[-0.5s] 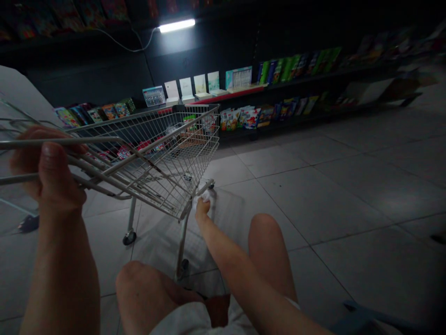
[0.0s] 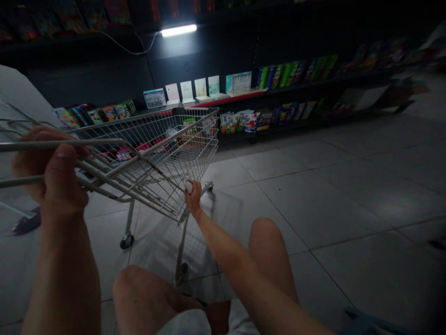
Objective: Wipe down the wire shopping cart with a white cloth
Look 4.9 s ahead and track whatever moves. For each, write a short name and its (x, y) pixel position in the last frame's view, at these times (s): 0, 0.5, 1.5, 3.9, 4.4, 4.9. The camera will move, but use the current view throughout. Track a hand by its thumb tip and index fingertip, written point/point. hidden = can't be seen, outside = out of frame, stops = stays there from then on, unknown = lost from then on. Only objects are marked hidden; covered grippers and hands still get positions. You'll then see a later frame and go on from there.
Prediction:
wire shopping cart: (159, 169) (154, 168) (145, 172) (116, 186) stops
white cloth: (189, 187) (166, 177) (179, 133) (131, 230) (145, 204) (157, 205)
right hand: (187, 188)/(187, 182) (163, 177)/(162, 173) (178, 140)/(168, 127) (139, 227)/(132, 228) (145, 205)/(141, 206) (158, 202)/(153, 206)

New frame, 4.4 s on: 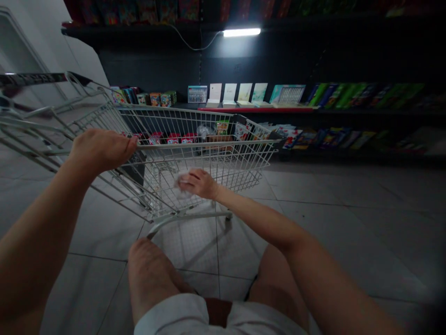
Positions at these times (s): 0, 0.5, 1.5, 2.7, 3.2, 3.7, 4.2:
wire shopping cart: (171, 158) (169, 159) (176, 160) (171, 168) (166, 168) (163, 174) (169, 175)
white cloth: (183, 184) (192, 189) (200, 167) (249, 144) (260, 157) (221, 216) (225, 190)
left hand: (137, 141)/(118, 148) (138, 143)/(121, 150) (189, 145)/(173, 149) (173, 152)/(162, 156) (156, 155)/(147, 158) (195, 160)/(180, 164) (198, 157)/(181, 160)
right hand: (183, 185)/(179, 185) (194, 186)/(188, 189) (203, 171)/(199, 167) (250, 149)/(245, 140) (261, 160)/(257, 150) (220, 207)/(217, 210) (224, 187)/(221, 184)

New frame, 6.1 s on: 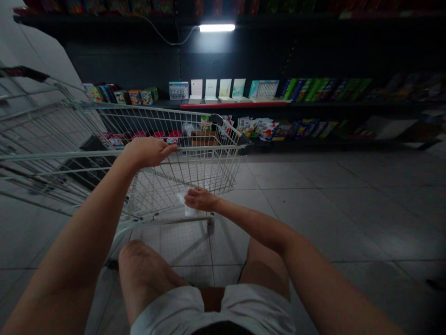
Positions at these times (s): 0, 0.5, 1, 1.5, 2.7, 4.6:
wire shopping cart: (143, 172) (141, 174) (148, 171) (150, 167) (153, 164) (134, 163)
white cloth: (187, 203) (184, 207) (223, 147) (239, 152) (229, 177) (199, 164)
left hand: (175, 149)/(165, 155) (174, 148)/(164, 155) (173, 148)/(165, 151) (159, 148)/(145, 166) (242, 158)/(226, 160) (213, 182)/(185, 178)
right hand: (186, 199)/(185, 201) (179, 210)/(176, 200) (231, 156)/(223, 146) (241, 160)/(235, 148) (222, 186)/(221, 184) (202, 165)/(202, 161)

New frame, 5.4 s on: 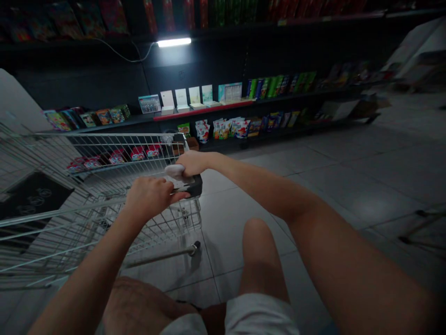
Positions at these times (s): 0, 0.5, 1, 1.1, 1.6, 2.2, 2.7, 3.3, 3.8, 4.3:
wire shopping cart: (91, 200) (94, 190) (116, 181) (118, 179) (132, 167) (147, 163) (157, 161) stops
white cloth: (174, 171) (168, 178) (153, 194) (147, 194) (155, 185) (200, 158) (219, 166) (224, 177) (187, 203) (192, 200)
left hand: (186, 194)/(164, 196) (169, 205)/(147, 208) (152, 221)/(130, 221) (151, 222)/(134, 223) (146, 208)/(128, 210) (147, 201)/(128, 208) (156, 202)/(137, 210) (158, 202)/(137, 209) (162, 198)/(143, 205) (167, 195)/(146, 202)
right hand: (186, 175)/(184, 174) (177, 185)/(175, 182) (155, 230)/(144, 208) (154, 223)/(143, 206) (161, 192)/(152, 180) (202, 163)/(195, 161) (217, 177)/(216, 165) (221, 185)/(224, 175) (191, 209)/(188, 199) (188, 206)/(190, 196)

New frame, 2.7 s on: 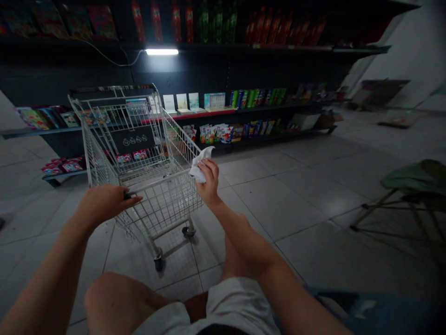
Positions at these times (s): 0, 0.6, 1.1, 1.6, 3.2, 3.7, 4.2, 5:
white cloth: (201, 165) (206, 175) (172, 200) (177, 198) (204, 197) (204, 204) (133, 252) (144, 183)
left hand: (142, 198)/(122, 206) (143, 197)/(123, 205) (147, 193)/(129, 201) (152, 191)/(132, 199) (139, 195)/(121, 205) (143, 194)/(124, 202) (143, 187)/(127, 202) (134, 189)/(128, 200)
right hand: (199, 175)/(198, 164) (204, 183)/(205, 173) (176, 206)/(173, 196) (174, 204)/(175, 194) (210, 202)/(206, 198) (201, 202)/(199, 201) (129, 239)/(127, 246) (146, 194)/(138, 182)

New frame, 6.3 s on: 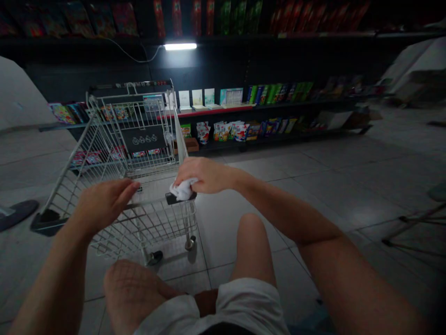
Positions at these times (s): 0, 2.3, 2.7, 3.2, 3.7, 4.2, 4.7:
wire shopping cart: (129, 172) (169, 162) (175, 158) (173, 159) (171, 157) (171, 159) (168, 160)
white cloth: (183, 189) (168, 231) (165, 239) (162, 185) (171, 182) (179, 155) (176, 159)
left hand: (137, 187)/(130, 197) (148, 193)/(139, 203) (157, 180)/(151, 191) (153, 181)/(146, 196) (152, 182)/(144, 197) (149, 193)/(139, 197) (151, 192)/(141, 199)
right hand: (191, 185)/(175, 191) (169, 231)/(165, 227) (168, 239)/(162, 237) (166, 187)/(160, 187) (178, 183)/(172, 179) (175, 161)/(168, 159) (180, 160)/(172, 156)

